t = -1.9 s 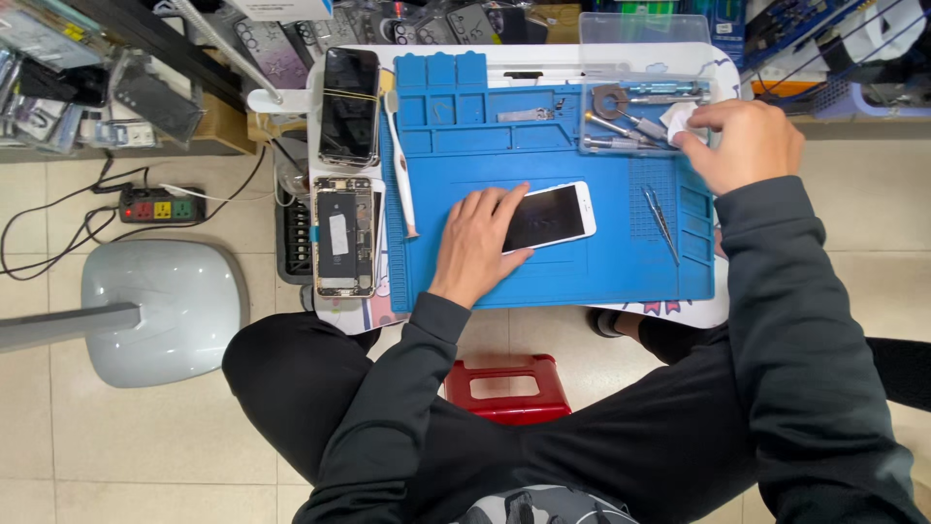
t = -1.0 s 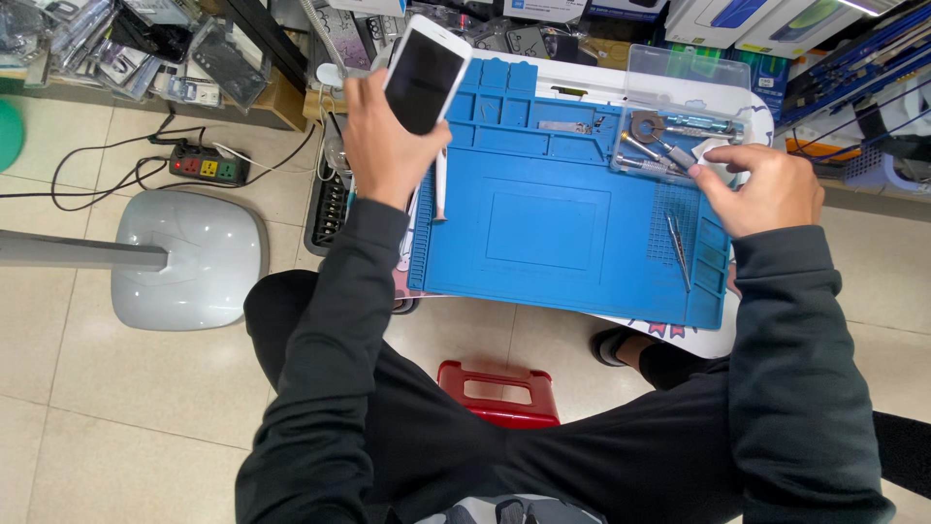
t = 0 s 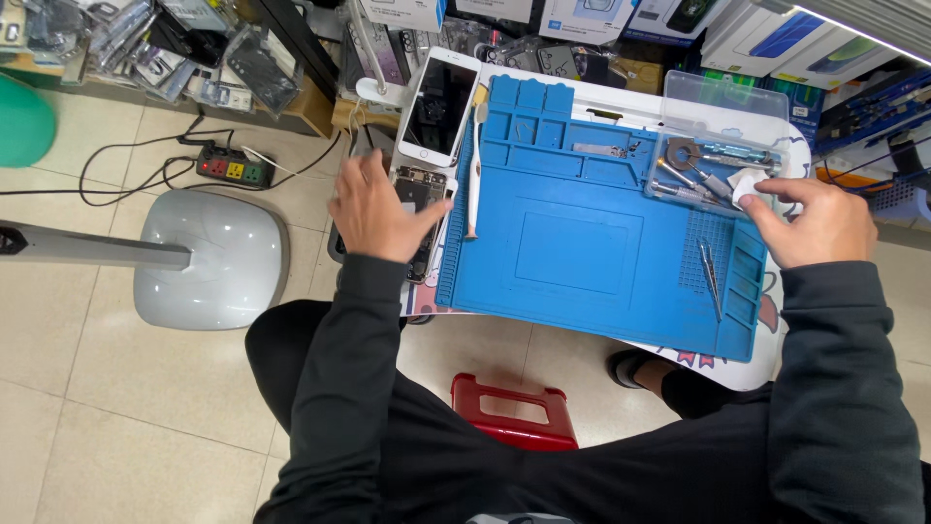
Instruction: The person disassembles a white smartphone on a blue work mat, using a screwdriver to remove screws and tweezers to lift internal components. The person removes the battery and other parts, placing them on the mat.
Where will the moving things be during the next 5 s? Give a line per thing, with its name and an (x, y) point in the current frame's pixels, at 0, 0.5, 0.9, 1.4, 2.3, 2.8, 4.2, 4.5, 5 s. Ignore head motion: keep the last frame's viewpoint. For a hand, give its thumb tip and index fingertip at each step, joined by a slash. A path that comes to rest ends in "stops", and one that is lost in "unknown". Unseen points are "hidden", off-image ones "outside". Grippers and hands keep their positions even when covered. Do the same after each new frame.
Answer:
opened phone chassis: (416, 215) (408, 213) (548, 246) (593, 252) (584, 252) stops
black phone battery: (410, 201) (401, 200) (541, 238) (589, 246) (583, 248) (579, 249) (592, 244) (598, 242) (611, 234)
left hand: (447, 200)/(376, 156) (436, 225)/(388, 176) (570, 271)/(538, 196) (585, 284)/(567, 206) (582, 301)/(572, 218) (580, 307)/(576, 226) (566, 237)/(576, 230) (566, 236)/(578, 230) (583, 231)/(591, 223)
right hand: (742, 196)/(764, 189) (732, 194)/(750, 184) (595, 255)/(576, 252) (622, 236)/(612, 260) (599, 269)/(601, 268) (594, 267)/(594, 271) (596, 251)/(606, 200) (587, 273)/(597, 240) (609, 251)/(607, 224)

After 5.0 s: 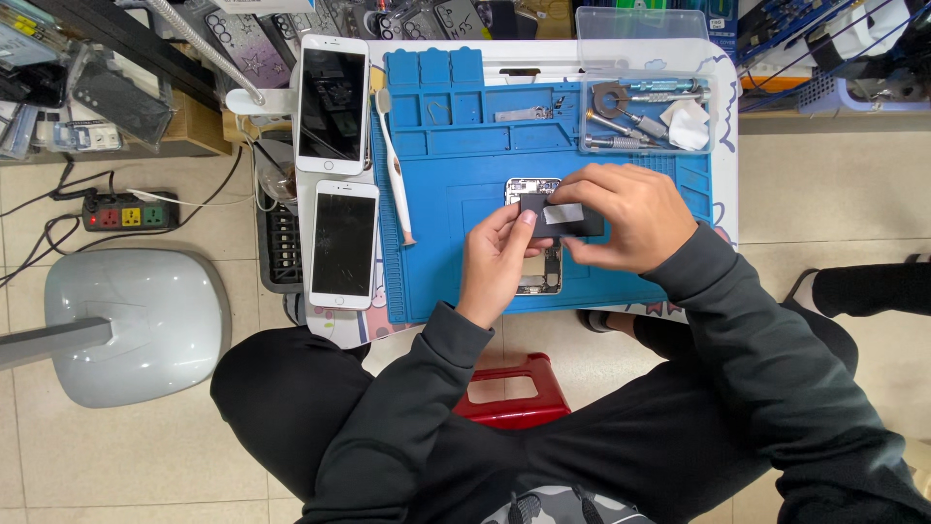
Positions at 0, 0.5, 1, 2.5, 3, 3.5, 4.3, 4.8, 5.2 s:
black phone battery: (561, 214) (662, 30) (649, 41) (641, 60) stops
silver screwdriver: (650, 128) (650, 128) (650, 128) (650, 128) (650, 128) (656, 127) (681, 116) (622, 149) (595, 149)
left hand: (531, 216)/(538, 203) (543, 242)/(537, 205) (533, 250)/(520, 203) (532, 263)/(519, 222) (529, 235)/(524, 194) (530, 236)/(526, 192) (535, 246)/(530, 200) stops
right hand: (563, 232)/(555, 204) (667, 55)/(683, 2) (657, 53)/(655, 8) (645, 204)/(656, 198) (671, 128)/(671, 118) (655, 132)/(662, 118) (660, 115)/(671, 106) (611, 141)/(616, 150) (580, 160)/(607, 159)

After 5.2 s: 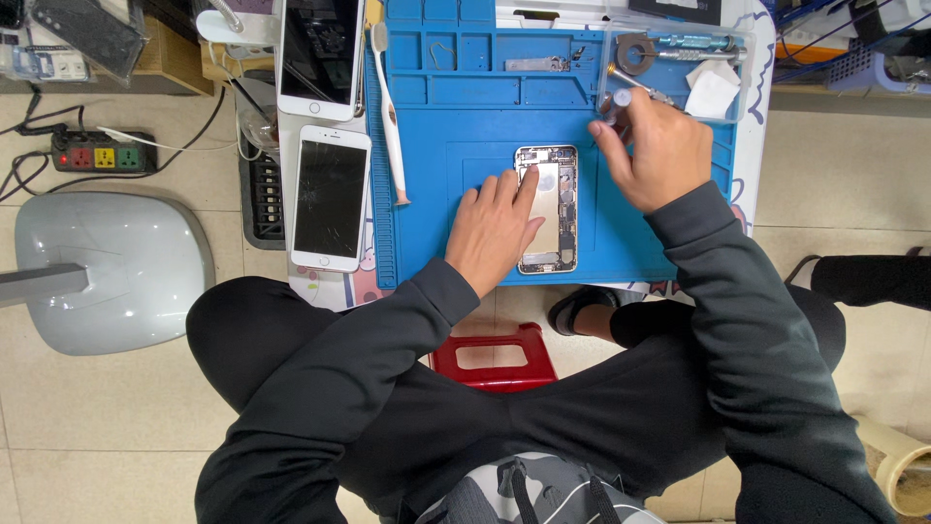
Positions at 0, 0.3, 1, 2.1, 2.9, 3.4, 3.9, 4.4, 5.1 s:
silver screwdriver: (614, 109) (579, 129) (554, 142) (532, 143) (536, 145) (538, 144) (548, 151) (611, 116) (560, 126)
left hand: (541, 219)/(534, 166) (545, 221)/(534, 177) (546, 221)/(534, 175) (547, 217)/(535, 163) (544, 216)/(534, 164) (543, 216)/(536, 162) (544, 216)/(535, 165) (548, 217)/(537, 164) (527, 198)/(506, 153)
right hand: (595, 122)/(625, 122) (559, 138)/(560, 126) (538, 150)/(542, 140) (523, 138)/(537, 134) (554, 146)/(540, 132) (555, 141)/(538, 132) (542, 145)/(542, 129) (596, 114)/(614, 87) (551, 119)/(564, 110)

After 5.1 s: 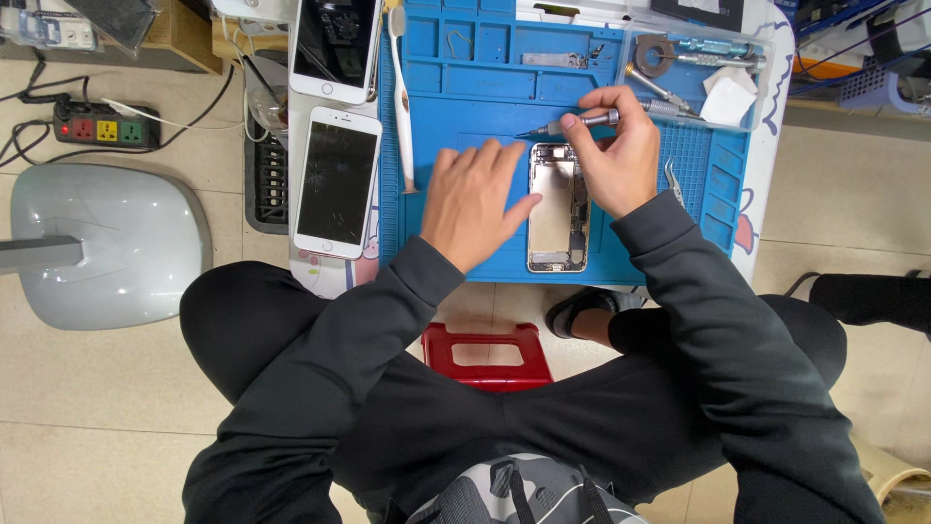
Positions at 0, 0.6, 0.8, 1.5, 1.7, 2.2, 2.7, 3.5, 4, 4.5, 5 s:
silver screwdriver: (576, 124) (568, 125) (560, 126) (541, 130) (543, 130) (545, 130) (604, 124) (661, 118) (656, 118) stops
left hand: (537, 196)/(519, 149) (506, 186)/(488, 145) (507, 187)/(481, 146) (504, 189)/(463, 147) (503, 190)/(471, 143) (502, 190)/(489, 136) (501, 193)/(493, 140) (501, 190)/(487, 138) (506, 190)/(478, 130) (504, 193)/(484, 142) (505, 193)/(486, 134)
right hand: (568, 116)/(581, 108) (560, 118)/(573, 110) (553, 120)/(567, 113) (539, 126)/(550, 120) (541, 124)/(551, 121) (541, 125)/(550, 123) (603, 119)/(617, 116) (660, 111)/(671, 109) (656, 113)/(667, 109) stops

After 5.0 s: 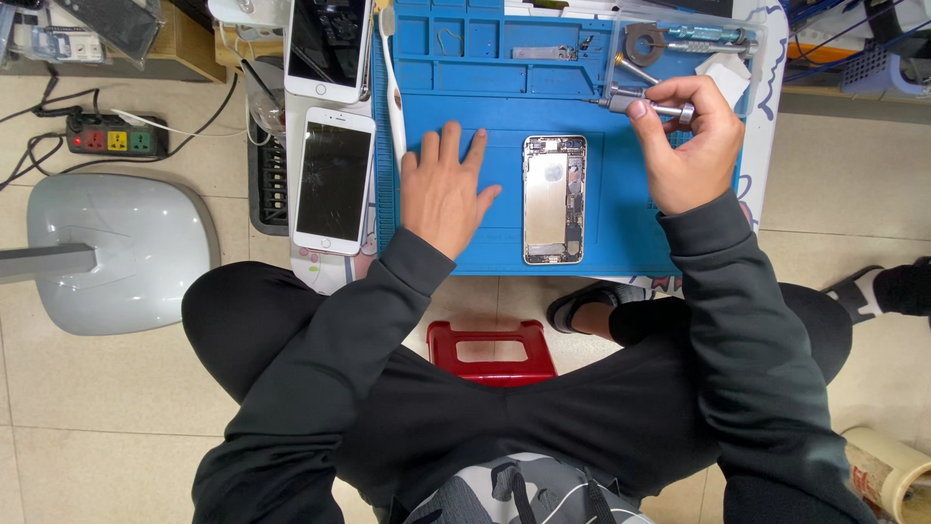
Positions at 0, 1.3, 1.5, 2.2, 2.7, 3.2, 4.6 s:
silver screwdriver: (640, 105) (633, 109) (633, 108) (711, 59) (695, 70) (685, 82) (685, 82)
curved metal tweezers: (671, 188) (671, 188) (671, 188) (671, 188) (671, 188) (675, 197) (592, 166)
left hand: (498, 186)/(478, 129) (499, 187)/(477, 129) (499, 188)/(468, 127) (507, 192)/(486, 150) (545, 222)/(532, 172) (552, 222)/(535, 158) (550, 227)/(537, 163)
right hand: (638, 100)/(651, 97) (632, 103)/(644, 101) (634, 103)/(645, 99) (701, 66)/(717, 50) (689, 79)/(691, 60) (662, 166)/(687, 167) (589, 155)/(582, 156)

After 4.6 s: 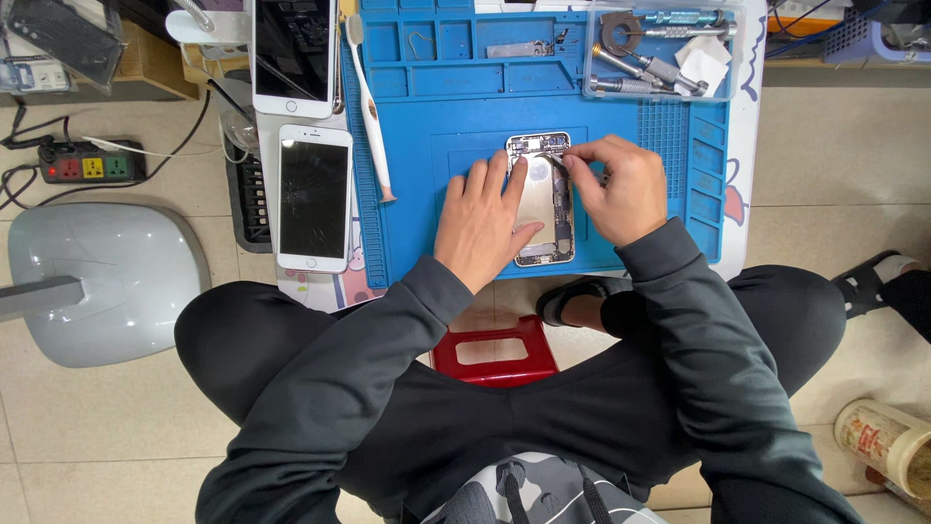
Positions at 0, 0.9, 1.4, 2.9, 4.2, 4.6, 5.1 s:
curved metal tweezers: (579, 166) (572, 170) (567, 175) (487, 112) (501, 94) (621, 103) (635, 149)
small metal bracket: hidden (525, 175) (518, 178) (465, 123) (468, 130) stops
left hand: (541, 227)/(523, 164) (519, 182)/(516, 157) (511, 181)/(512, 179) (449, 167)/(431, 127) (452, 166)/(430, 139) (494, 186)/(474, 149) (541, 226)/(519, 175)
right hand: (575, 152)/(568, 154) (568, 159)/(561, 157) (560, 161)/(553, 159) (485, 123)/(475, 112) (481, 112)/(490, 112) (631, 100)/(630, 102) (640, 151)/(647, 145)

